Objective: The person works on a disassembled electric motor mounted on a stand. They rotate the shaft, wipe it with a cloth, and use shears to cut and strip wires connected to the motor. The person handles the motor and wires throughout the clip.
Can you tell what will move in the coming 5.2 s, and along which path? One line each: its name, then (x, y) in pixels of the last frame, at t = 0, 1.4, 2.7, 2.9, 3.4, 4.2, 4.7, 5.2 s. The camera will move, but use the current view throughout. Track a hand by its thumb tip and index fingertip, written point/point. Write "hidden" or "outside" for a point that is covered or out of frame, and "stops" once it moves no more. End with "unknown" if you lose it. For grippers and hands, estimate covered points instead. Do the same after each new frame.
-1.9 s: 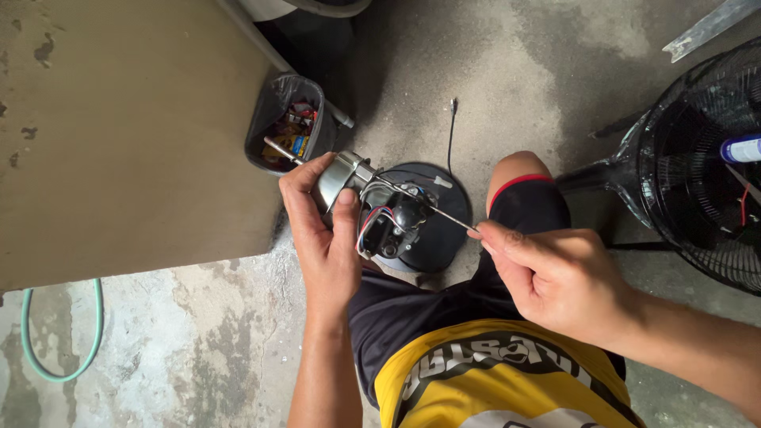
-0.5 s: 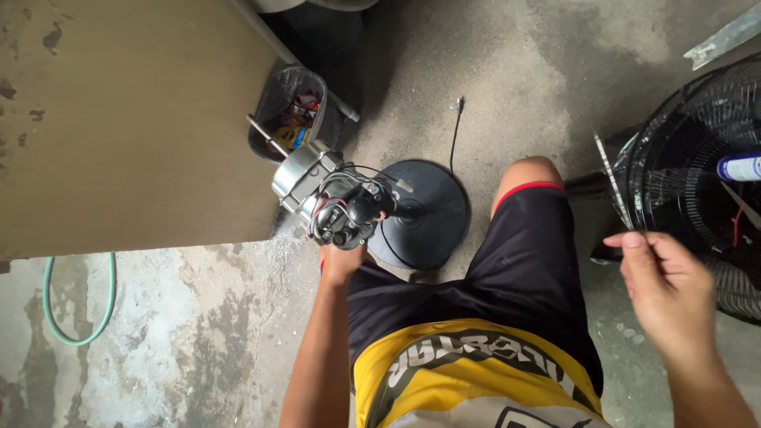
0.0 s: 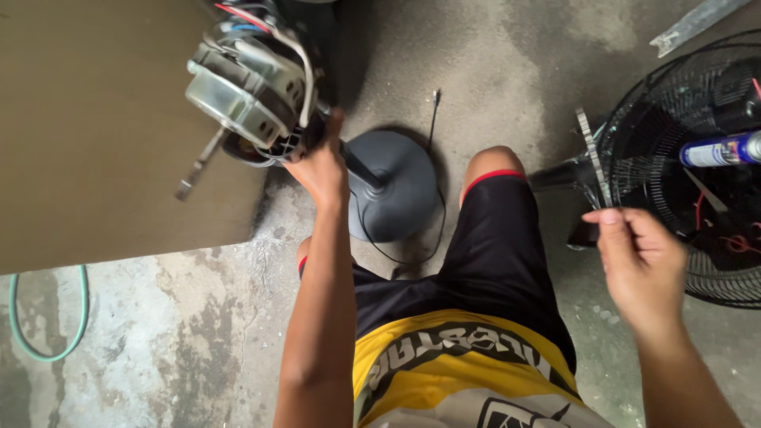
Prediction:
fan motor on black pedestal stand: (252, 89) (324, 41) (316, 52) (295, 60) (304, 73) (311, 65) (310, 65) (305, 75)
thin metal blade: (594, 160) hidden (574, 186) stops
left hand: (338, 115)/(318, 114) (383, 121)/(343, 109) (343, 126)/(380, 112) (315, 131)/(353, 126) (355, 127)/(356, 147) (346, 135)/(365, 128) (344, 135)/(335, 136) (339, 132)/(353, 142)
right hand: (607, 217)/(590, 219) (597, 155)/(605, 144) (391, 115)/(387, 138) (371, 124)/(369, 151) (358, 157)/(373, 166) (351, 119)/(357, 113) (372, 123)/(347, 120) (400, 96)/(393, 94)

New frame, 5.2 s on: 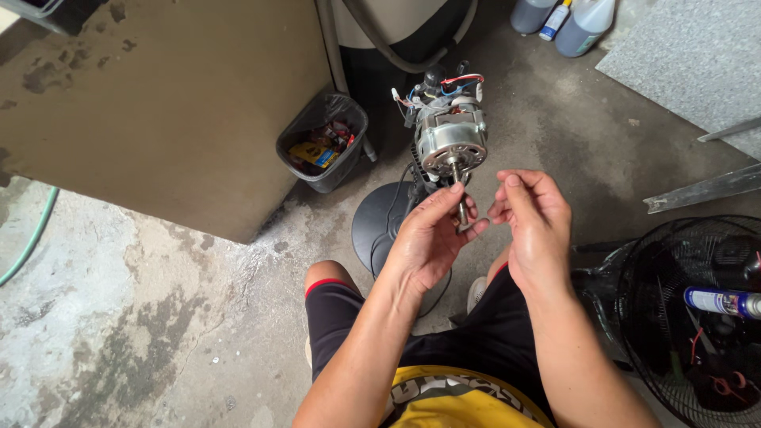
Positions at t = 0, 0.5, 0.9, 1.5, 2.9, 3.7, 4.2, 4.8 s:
fan motor on black pedestal stand: (449, 133) (450, 151) (464, 199) (501, 240) (463, 154) (446, 133) (446, 137) (455, 131)
left hand: (454, 186)/(459, 198) (464, 219)/(440, 226) (483, 280)/(461, 284) (516, 334)/(506, 343) (483, 227)/(451, 230) (450, 231)/(449, 195) (432, 232)/(456, 191) (424, 182)/(389, 149)
right hand: (512, 180)/(503, 176) (506, 169)/(502, 158) (463, 208)/(532, 134) (503, 257)/(575, 184) (471, 158)/(525, 103) (480, 209)/(472, 186) (461, 224)/(456, 196) (465, 226)/(473, 203)

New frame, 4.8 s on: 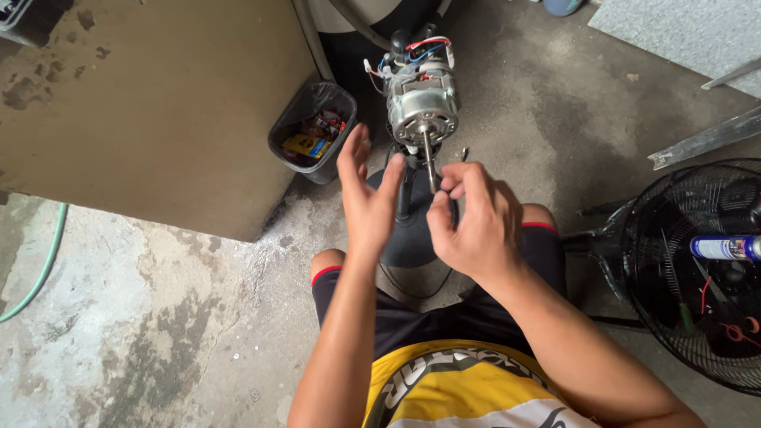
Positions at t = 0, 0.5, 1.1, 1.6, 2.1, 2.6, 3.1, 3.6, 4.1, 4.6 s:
fan motor on black pedestal stand: (421, 101) (417, 106) (411, 112) (407, 109) (411, 111) (416, 111) (418, 101) (410, 110) (410, 90) (412, 95)
left hand: (399, 158)/(361, 128) (413, 174)/(423, 171) (431, 175)/(450, 180) (428, 185)/(447, 194) (429, 184)/(440, 200) (433, 181)/(442, 198) (440, 169)/(435, 186) (451, 134)/(445, 156) (435, 145)/(444, 162) (417, 154)/(444, 155)
right hand: (442, 197)/(447, 173) (437, 183)/(450, 196) (461, 188)/(442, 208) (497, 189)/(482, 209) (489, 196)/(476, 220) (443, 210)/(453, 190) (408, 146)/(396, 159) (388, 140)/(393, 151) (445, 131)/(439, 122) (443, 154)/(459, 161)

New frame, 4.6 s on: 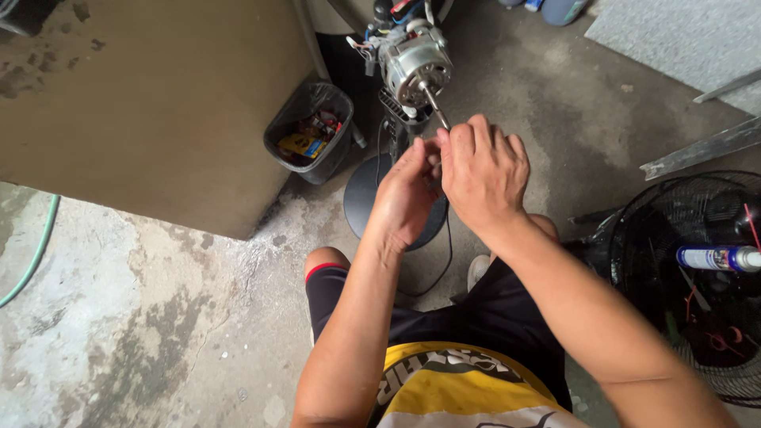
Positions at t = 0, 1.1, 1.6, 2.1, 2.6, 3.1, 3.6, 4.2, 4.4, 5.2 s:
left hand: (415, 139)/(443, 141) (405, 150)/(424, 149) (407, 155)/(424, 152) (366, 124)/(360, 111) (414, 151)/(418, 141) (405, 150)/(419, 138) (384, 188)/(378, 159) (415, 229)/(399, 226) (417, 194)/(407, 207) (110, 187)/(147, 151)
right hand: (442, 135)/(458, 143) (455, 118)/(460, 136) (485, 101)/(469, 137) (472, 118)/(475, 142) (448, 122)/(464, 137) (451, 135)/(422, 148) (407, 164)/(380, 146) (411, 199)/(358, 207) (428, 181)/(391, 197) (205, 119)/(189, 138)

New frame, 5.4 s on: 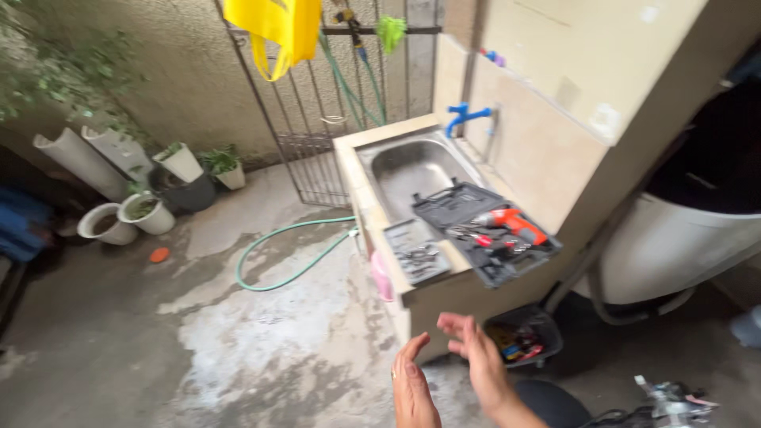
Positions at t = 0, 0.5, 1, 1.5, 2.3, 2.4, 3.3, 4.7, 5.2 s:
grey work glove with orange cuff: hidden hidden hidden outside outside outside outside (361, 26) (453, 249)
left hand: (408, 362)/(423, 336) (307, 233)/(324, 225) (352, 49)/(347, 41) outside outside outside outside (367, 43)/(369, 38) (448, 234)/(450, 237)
right hand: (474, 322)/(444, 318) (409, 202)/(389, 208) (408, 117)/(395, 117) (385, 36)/(381, 36) outside outside (427, 12)/(430, 19) (378, 37)/(385, 27) (439, 262)/(470, 268)

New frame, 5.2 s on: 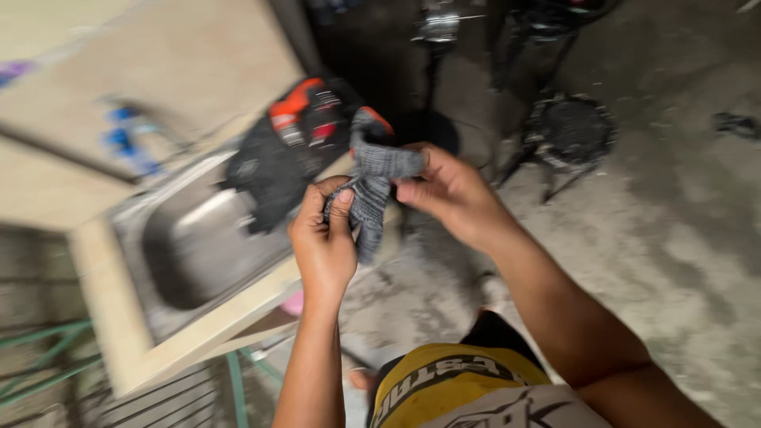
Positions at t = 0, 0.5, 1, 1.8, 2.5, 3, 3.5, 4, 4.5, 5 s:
fan motor on black pedestal stand: (440, 24) (440, 24) (440, 24) (440, 24) (420, 21) (416, 34) (420, 37) (425, 31) (426, 28) (429, 37)
grey work glove with orange cuff: (372, 184) (551, 127) (530, 51) (467, 45) (457, 31) (457, 28) (484, 48) (485, 31) (472, 25) (481, 25)
left hand: (351, 195)/(351, 195) (524, 108)/(528, 102) (525, 38)/(514, 18) (463, 60)/(454, 65) (450, 67)/(448, 65) (459, 39)/(451, 40) (464, 32)/(470, 21) (460, 21)/(466, 32) (470, 30)/(472, 32) (478, 40)/(488, 33)
right hand: (398, 195)/(393, 163) (580, 85)/(571, 95) (542, 54)/(527, 67) (481, 36)/(485, 40) (466, 39)/(457, 10) (472, 29)/(471, 16) (471, 25)/(467, 40) (496, 29)/(482, 11) (484, 20)/(483, 14) (487, 20)/(490, 39)

